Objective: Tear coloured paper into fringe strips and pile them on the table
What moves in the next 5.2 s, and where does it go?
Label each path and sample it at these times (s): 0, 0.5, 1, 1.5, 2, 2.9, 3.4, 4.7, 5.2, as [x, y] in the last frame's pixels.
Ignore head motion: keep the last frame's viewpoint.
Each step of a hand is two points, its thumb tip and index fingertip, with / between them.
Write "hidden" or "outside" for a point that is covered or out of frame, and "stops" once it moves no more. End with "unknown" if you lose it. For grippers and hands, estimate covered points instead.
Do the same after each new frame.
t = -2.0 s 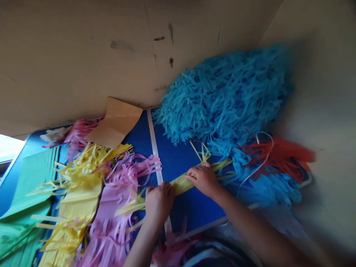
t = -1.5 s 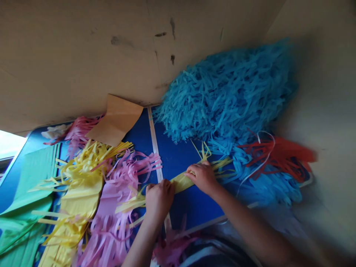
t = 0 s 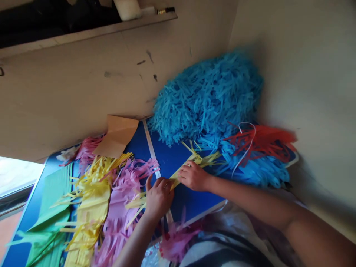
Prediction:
yellow fringed tissue paper strip: [176, 179] [173, 183] [174, 183] [174, 183] [176, 182] [175, 182] [175, 182] [182, 184] [181, 183]
left hand: [171, 187]/[176, 183] [172, 191]/[175, 185] [174, 192]/[176, 185] [173, 195]/[173, 185] [174, 189]/[176, 188] [168, 194]/[173, 193] [167, 197]/[173, 193] [170, 188]/[169, 197] [169, 188]/[169, 188]
right hand: [182, 180]/[179, 179] [176, 185]/[176, 185] [177, 186]/[178, 185] [181, 184]/[181, 186] [181, 184]/[181, 185] [183, 179]/[182, 181] [185, 177]/[184, 179] [193, 176]/[197, 179] [193, 172]/[196, 171]

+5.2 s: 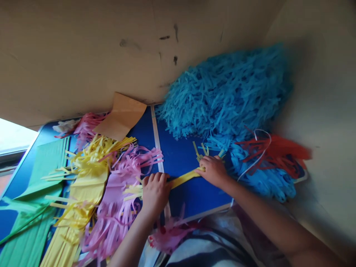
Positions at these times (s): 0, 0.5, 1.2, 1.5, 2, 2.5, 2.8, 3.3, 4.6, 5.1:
yellow fringed tissue paper strip: [184, 179] [182, 177] [184, 176] [182, 177] [180, 178] [178, 179] [177, 178] [180, 177] [181, 176] [184, 205]
left hand: [170, 181]/[169, 181] [176, 185]/[177, 184] [169, 185]/[171, 186] [169, 182]/[167, 187] [171, 182]/[177, 181] [177, 181]/[178, 180] [175, 179]/[177, 179] [170, 181]/[174, 182] [176, 177]/[179, 180] [173, 198]/[179, 198]
right hand: [197, 169]/[201, 169] [190, 175]/[191, 177] [195, 171]/[197, 172] [194, 168]/[198, 170] [191, 172]/[191, 174] [182, 174]/[185, 176] [179, 175]/[182, 174] [188, 172]/[188, 174] [183, 175]/[185, 176] [179, 201]/[182, 198]

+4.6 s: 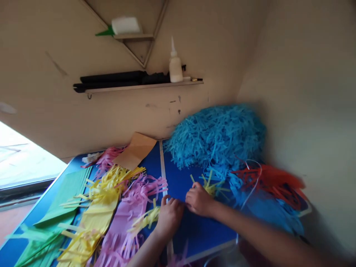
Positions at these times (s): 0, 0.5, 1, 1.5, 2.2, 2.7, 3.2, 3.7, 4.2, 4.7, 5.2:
yellow fringed tissue paper strip: [185, 204] [186, 220] [175, 236] [173, 238] [186, 238] [187, 240] [189, 234] [192, 234] [190, 233] [189, 232] [182, 248]
thin white ribbon: [255, 184] [255, 184] [255, 184] [255, 184] [255, 184] [255, 184] [255, 184] [255, 184] [251, 187] [249, 192] [228, 216]
left hand: [181, 204]/[184, 208] [177, 214]/[181, 213] [170, 218]/[172, 219] [170, 210]/[171, 216] [187, 214]/[188, 218] [187, 219]/[186, 217] [187, 217]/[192, 218] [190, 216]/[192, 219] unknown
right hand: [187, 203]/[188, 205] [181, 213]/[184, 215] [175, 193]/[175, 192] [183, 181]/[181, 182] [191, 211]/[191, 206] [193, 213]/[192, 211] [194, 212]/[193, 214] [195, 213]/[194, 217] [254, 157]/[247, 156] [245, 162]/[239, 164] [189, 219]/[191, 233]

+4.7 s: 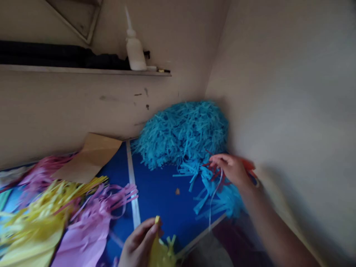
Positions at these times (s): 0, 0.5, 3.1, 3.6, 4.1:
yellow fringed tissue paper strip: [160, 248] outside hidden hidden hidden
thin white ribbon: [217, 185] [199, 215] hidden hidden hidden
left hand: [157, 226]/[157, 223] [146, 233]/[146, 235] outside outside outside
right hand: [212, 158]/[207, 161] [160, 233]/[162, 248] unknown

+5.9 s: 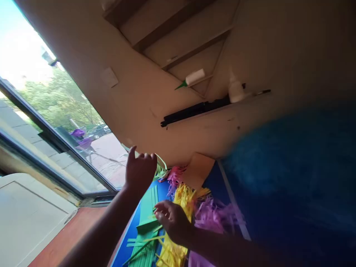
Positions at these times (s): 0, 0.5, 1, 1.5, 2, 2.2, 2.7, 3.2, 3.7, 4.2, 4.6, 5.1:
green fringed tissue paper strip: [157, 165] [240, 212] [283, 235] [284, 240] [283, 239] [286, 250] [286, 256] [287, 257] [283, 256] [286, 248] [284, 250] [283, 248]
left hand: [148, 160]/[152, 161] [223, 240]/[236, 226] [269, 247]/[285, 247] [273, 254]/[293, 255] outside/[284, 248] outside/[295, 265] [271, 254]/[272, 262] [266, 248]/[265, 257] [264, 245]/[261, 253] [275, 259]/[282, 261] [267, 252]/[276, 252] [267, 253]/[273, 256]
right hand: [154, 218]/[151, 211] [266, 200]/[247, 195] outside/[333, 243] outside/[305, 252] [309, 265]/[301, 264] outside [296, 250]/[298, 253] [292, 245]/[299, 251] [293, 244]/[298, 250] [315, 266]/[295, 251] [313, 266]/[292, 246] [300, 255]/[301, 256]

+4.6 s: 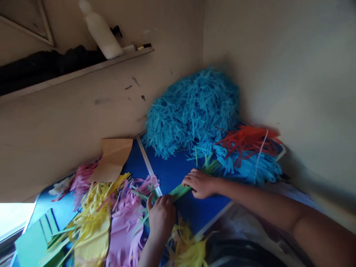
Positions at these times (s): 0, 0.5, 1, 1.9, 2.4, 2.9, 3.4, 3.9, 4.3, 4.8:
left hand: [169, 203]/[175, 197] [168, 204]/[173, 202] [168, 195]/[168, 202] [172, 200]/[174, 196] [165, 202]/[172, 198] [167, 199]/[167, 201] [166, 196]/[168, 197] [170, 194]/[174, 192] [170, 194]/[174, 195] [171, 199]/[171, 201]
right hand: [192, 190]/[183, 186] [187, 188]/[188, 188] [187, 181]/[189, 182] [183, 189]/[186, 189] [180, 189]/[183, 189] [186, 181]/[188, 181] [186, 179]/[187, 178] [178, 186]/[181, 185] [179, 186]/[181, 187] [191, 183]/[194, 183]

